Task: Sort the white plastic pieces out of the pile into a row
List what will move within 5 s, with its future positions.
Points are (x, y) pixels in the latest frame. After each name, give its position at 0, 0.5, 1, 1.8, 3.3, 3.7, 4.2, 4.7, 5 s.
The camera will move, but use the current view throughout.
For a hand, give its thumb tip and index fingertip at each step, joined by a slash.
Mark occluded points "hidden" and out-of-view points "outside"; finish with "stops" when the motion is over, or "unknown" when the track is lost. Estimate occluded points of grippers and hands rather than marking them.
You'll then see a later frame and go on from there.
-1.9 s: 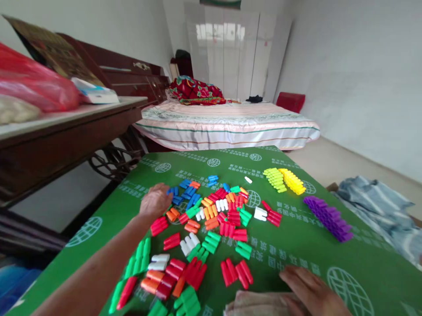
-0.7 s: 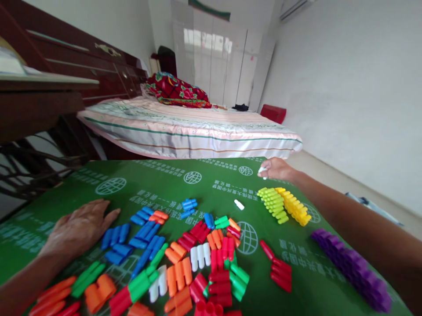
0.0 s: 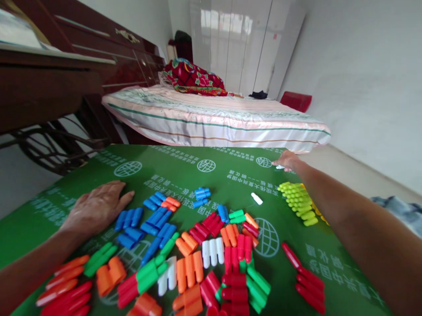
single white plastic peg: (256, 198) (256, 198) (267, 184) (279, 167) (279, 163) (278, 165) (277, 168) stops
left hand: (131, 193)/(123, 186) (132, 194)/(125, 187) (133, 194)/(126, 187) (133, 193)/(125, 186) (133, 192)/(126, 186) (135, 196)/(129, 189) (137, 198)/(132, 191) stops
right hand: (270, 165)/(278, 164) (263, 161)/(269, 162) (239, 202)/(238, 205) (282, 170)/(276, 166) (278, 163)/(287, 158) (245, 181)/(244, 180) (177, 294)/(163, 290) (205, 235)/(200, 240) (223, 261)/(217, 262)

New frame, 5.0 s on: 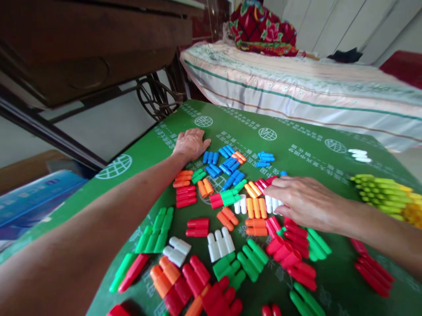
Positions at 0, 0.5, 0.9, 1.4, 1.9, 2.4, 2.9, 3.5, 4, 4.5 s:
white three-prong plastic piece: (273, 205) (275, 204) (273, 202) (344, 139) (363, 159) (362, 158) (365, 160) stops
left hand: (208, 140)/(202, 135) (209, 142)/(203, 137) (208, 139)/(202, 134) (205, 134)/(197, 129) (210, 136)/(202, 121) (209, 137)/(203, 122) (210, 135)/(201, 128) (207, 138)/(199, 132) stops
right hand: (277, 205)/(271, 204) (286, 206)/(277, 208) (280, 209)/(277, 206) (335, 151)/(342, 148) (355, 163)/(367, 161) (353, 162)/(366, 162) (359, 155)/(370, 161) (292, 166)/(289, 162) (245, 206)/(246, 205) (240, 208)/(244, 205)

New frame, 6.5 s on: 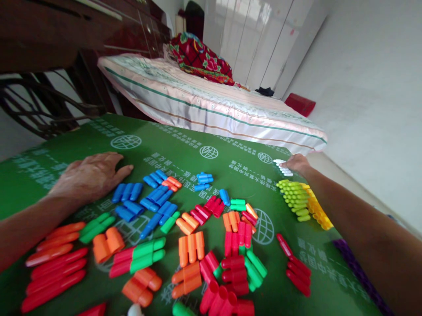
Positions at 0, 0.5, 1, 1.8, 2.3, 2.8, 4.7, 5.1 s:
white three-prong plastic piece: (134, 311) (134, 311) (134, 311) (134, 311) (134, 311) (134, 311) (263, 176) (288, 168)

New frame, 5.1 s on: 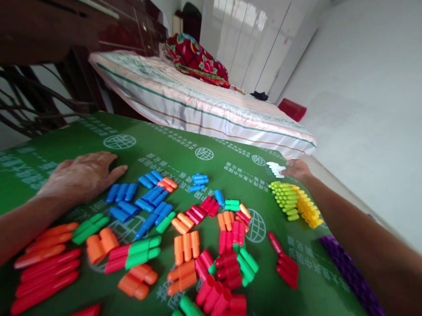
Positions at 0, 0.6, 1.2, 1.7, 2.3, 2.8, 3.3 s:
left hand: (123, 166)/(113, 157) (124, 166)/(113, 157) (124, 167)/(113, 158) (128, 170)/(119, 161) (128, 173)/(120, 164) (126, 171)/(118, 164) (125, 168)/(115, 160)
right hand: (280, 172)/(284, 167) (277, 175)/(282, 167) (277, 169)/(284, 167) (251, 174)/(251, 172) unknown

